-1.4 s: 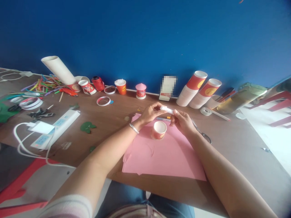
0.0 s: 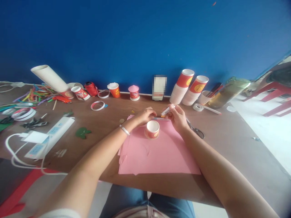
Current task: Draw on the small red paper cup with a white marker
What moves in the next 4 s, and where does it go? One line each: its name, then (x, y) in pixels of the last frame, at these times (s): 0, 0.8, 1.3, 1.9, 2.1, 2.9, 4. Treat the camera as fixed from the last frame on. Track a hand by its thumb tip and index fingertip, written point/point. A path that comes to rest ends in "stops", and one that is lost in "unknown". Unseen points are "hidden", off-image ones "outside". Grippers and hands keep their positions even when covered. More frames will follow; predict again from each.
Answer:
white marker: (167, 110) (163, 114) (164, 112) (171, 110) (167, 113) (167, 114) (160, 114)
left hand: (155, 118)/(156, 118) (145, 125)/(151, 123) (153, 142)/(156, 119) (160, 138)/(159, 125) (159, 136)/(157, 125) (159, 136)/(158, 124) unknown
right hand: (170, 106)/(169, 107) (164, 111)/(164, 111) (164, 111)/(164, 109) (166, 110)/(168, 111) (160, 116)/(164, 117) (159, 115)/(164, 118) (154, 115)/(157, 116)

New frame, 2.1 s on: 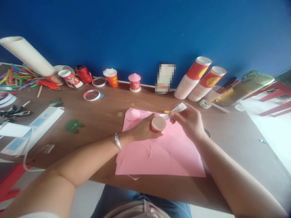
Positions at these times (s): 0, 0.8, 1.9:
white marker: (177, 110) (175, 111) (167, 110)
right hand: (168, 113)/(172, 113) (166, 112)/(171, 115) (159, 111)/(162, 112)

